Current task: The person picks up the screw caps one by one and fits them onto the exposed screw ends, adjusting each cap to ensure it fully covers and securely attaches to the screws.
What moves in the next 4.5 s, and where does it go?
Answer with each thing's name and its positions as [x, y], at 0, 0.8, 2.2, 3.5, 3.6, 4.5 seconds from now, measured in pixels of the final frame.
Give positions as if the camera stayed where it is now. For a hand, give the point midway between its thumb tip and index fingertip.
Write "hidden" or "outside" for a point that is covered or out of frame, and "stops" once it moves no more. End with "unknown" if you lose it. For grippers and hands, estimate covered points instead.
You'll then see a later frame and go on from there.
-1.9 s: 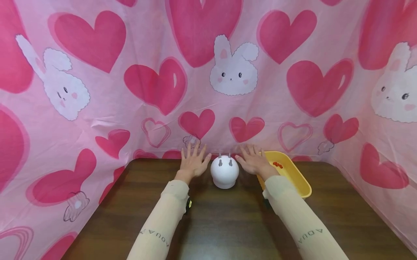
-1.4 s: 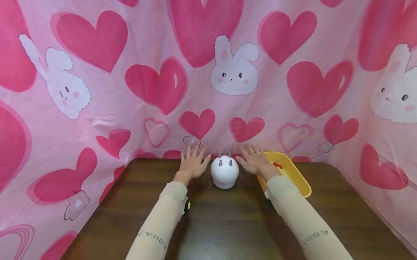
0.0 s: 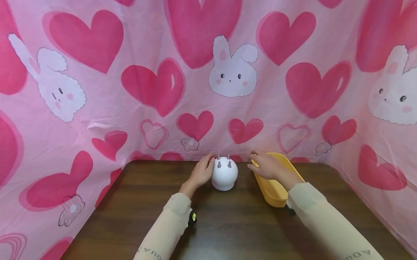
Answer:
right hand: [247, 164] [259, 156] [264, 158] [265, 170] stops

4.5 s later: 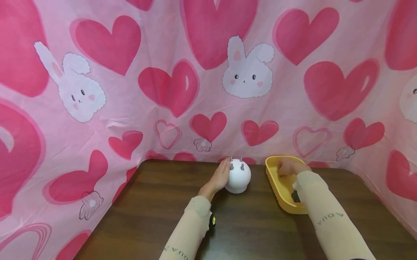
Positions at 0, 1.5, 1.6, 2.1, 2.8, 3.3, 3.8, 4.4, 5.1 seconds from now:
small red screw cap: hidden [276, 165] [275, 165] [274, 165] [273, 162] [272, 161] [269, 161] [263, 159] [256, 157]
right hand: [282, 175] [278, 164] [278, 164] [276, 162] [276, 161] [274, 160] [270, 160] [264, 158] [257, 156]

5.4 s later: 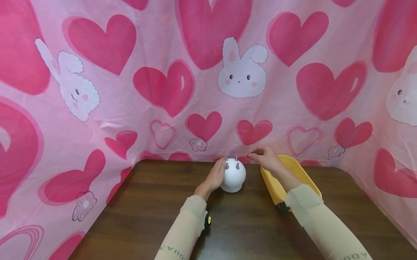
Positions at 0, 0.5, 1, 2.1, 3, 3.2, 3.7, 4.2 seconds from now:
small red screw cap: [248, 156] [243, 154] [239, 153] [232, 153] [227, 155] [226, 155] [226, 157] hidden
right hand: [249, 155] [243, 154] [240, 152] [233, 152] [228, 154] [227, 155] [226, 156] [226, 158]

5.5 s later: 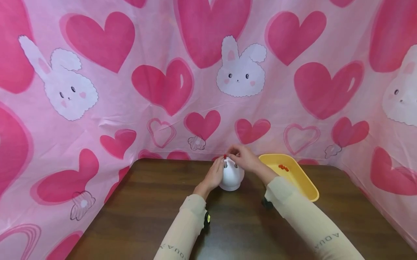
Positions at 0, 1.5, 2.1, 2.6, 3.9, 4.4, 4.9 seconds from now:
right hand: [228, 156] [251, 158] [262, 159] [271, 159] [280, 165] [280, 165] [280, 169]

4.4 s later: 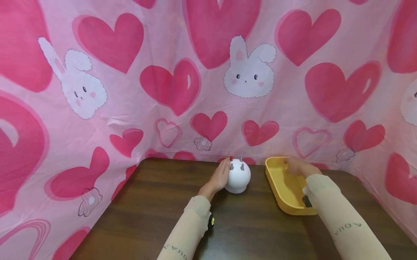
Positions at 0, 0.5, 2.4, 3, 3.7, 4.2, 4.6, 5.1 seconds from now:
small red screw cap: hidden hidden hidden hidden [283, 185] [278, 179] stops
right hand: [288, 169] [288, 173] [284, 177] unknown

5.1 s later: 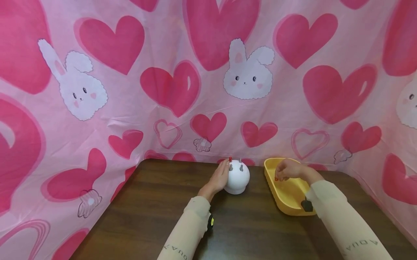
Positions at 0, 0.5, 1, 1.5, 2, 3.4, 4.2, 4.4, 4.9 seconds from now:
small red screw cap: [276, 179] [274, 176] [272, 175] [272, 174] [270, 172] [261, 165] [256, 163] [255, 163] [250, 162]
right hand: [278, 179] [275, 177] [274, 176] [274, 174] [272, 172] [262, 167] [257, 165] [255, 164] [249, 162]

